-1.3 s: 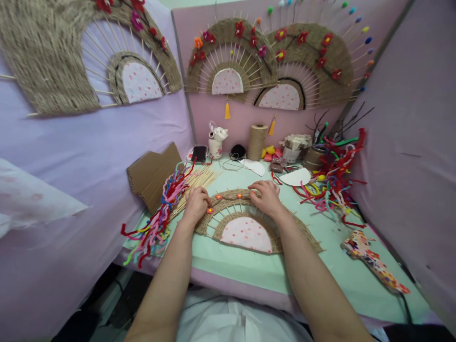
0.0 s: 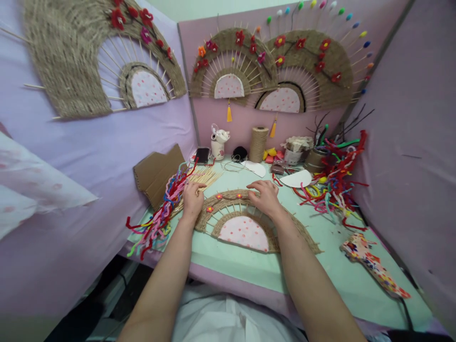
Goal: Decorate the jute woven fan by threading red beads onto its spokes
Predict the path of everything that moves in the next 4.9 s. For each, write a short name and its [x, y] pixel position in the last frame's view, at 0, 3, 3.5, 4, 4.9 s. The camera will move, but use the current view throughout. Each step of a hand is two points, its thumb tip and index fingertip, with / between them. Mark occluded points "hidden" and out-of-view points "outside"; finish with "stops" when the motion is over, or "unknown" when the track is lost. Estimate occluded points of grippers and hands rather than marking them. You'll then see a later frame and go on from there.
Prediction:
clear plastic cup of white beads: hidden [176, 255] [246, 214] [252, 200] [236, 173]
right hand: [251, 191]/[247, 189] [184, 335]/[184, 233] [245, 244]/[243, 207] [245, 219]/[253, 196] [263, 191]/[267, 182]

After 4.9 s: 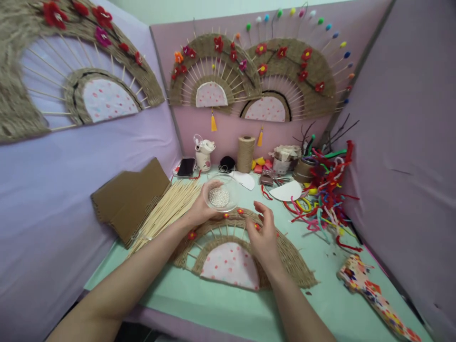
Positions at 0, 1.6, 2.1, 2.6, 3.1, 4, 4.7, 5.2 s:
clear plastic cup of white beads: [219, 195] [238, 229] [232, 238] [223, 237] [224, 232] [235, 181] stops
small handful of white beads: hidden hidden hidden hidden hidden [201, 211] [215, 221] [217, 224]
left hand: [229, 211]/[221, 183] [234, 255]/[229, 200] unknown
right hand: [250, 216]/[255, 203] [229, 236]/[251, 205] [223, 244]/[236, 212] [217, 248]/[230, 213] [217, 246]/[231, 211] [226, 190]/[239, 179] [222, 218]/[216, 214] [224, 218]/[222, 220]

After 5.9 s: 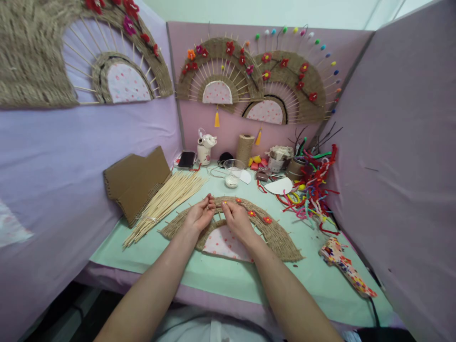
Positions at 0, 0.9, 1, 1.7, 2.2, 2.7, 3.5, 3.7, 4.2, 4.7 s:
jute woven fan with orange-red flowers: [227, 228] [227, 228] [227, 228] [227, 228] [227, 228] [227, 228] [235, 207] stops
left hand: [210, 200]/[209, 194] [233, 136]/[242, 148] [231, 138]/[237, 147] [182, 187]/[182, 185] [195, 192]/[193, 187] [181, 208]/[178, 204] [222, 228]/[217, 227] stops
right hand: [223, 203]/[226, 215] [220, 204]/[223, 214] [219, 205]/[222, 215] [226, 202]/[228, 213] [237, 194]/[233, 191] [201, 196]/[202, 194] [220, 166]/[219, 159] [221, 173]/[225, 161] [223, 168]/[226, 158] [225, 169]/[227, 159]

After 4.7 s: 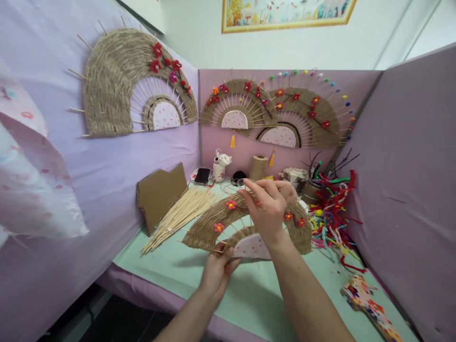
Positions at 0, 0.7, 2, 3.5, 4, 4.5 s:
right hand: [241, 189]/[243, 180] [227, 187]/[231, 186] [225, 185]/[227, 191] [230, 223]/[227, 218] [235, 221]/[244, 233] [280, 218]/[293, 225]

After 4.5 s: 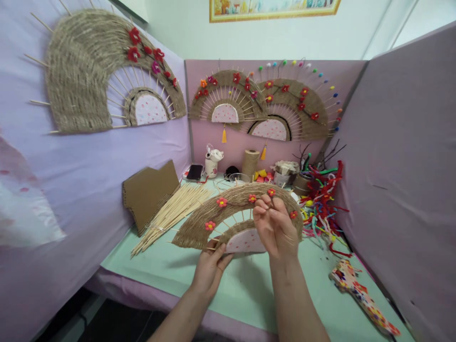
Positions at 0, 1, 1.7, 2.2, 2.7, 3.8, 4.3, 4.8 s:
jute woven fan with orange-red flowers: [241, 221] [202, 232] [202, 225] [203, 223] [206, 231] [218, 233] [224, 240] [224, 239]
left hand: [227, 244]/[222, 240] [180, 245]/[176, 239] [180, 243]/[180, 230] [181, 243]/[180, 236] [182, 252]/[178, 244] [198, 254]/[195, 239] [203, 258]/[203, 247] [202, 257]/[203, 246]
right hand: [269, 211]/[282, 218] [275, 200]/[276, 199] [257, 216]/[256, 217] [266, 203]/[265, 202] unknown

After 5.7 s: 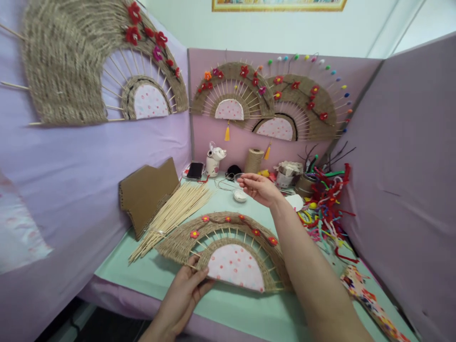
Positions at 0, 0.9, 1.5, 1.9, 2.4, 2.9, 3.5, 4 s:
jute woven fan with orange-red flowers: [232, 245] [233, 245] [233, 244] [234, 246] [233, 245] [234, 241] [237, 226] [237, 210]
left hand: [210, 266]/[208, 255] [211, 265]/[206, 252] [212, 266]/[207, 253] [211, 267]/[208, 255] [211, 269]/[205, 256] [209, 272]/[199, 251] [211, 264]/[203, 242] [222, 233]/[225, 221]
right hand: [243, 180]/[243, 177] [264, 196]/[266, 198] [264, 195]/[265, 199] [251, 166]/[251, 163] [263, 255]/[259, 251] [259, 324]/[255, 324] [263, 266]/[262, 258] [263, 249]/[260, 238]

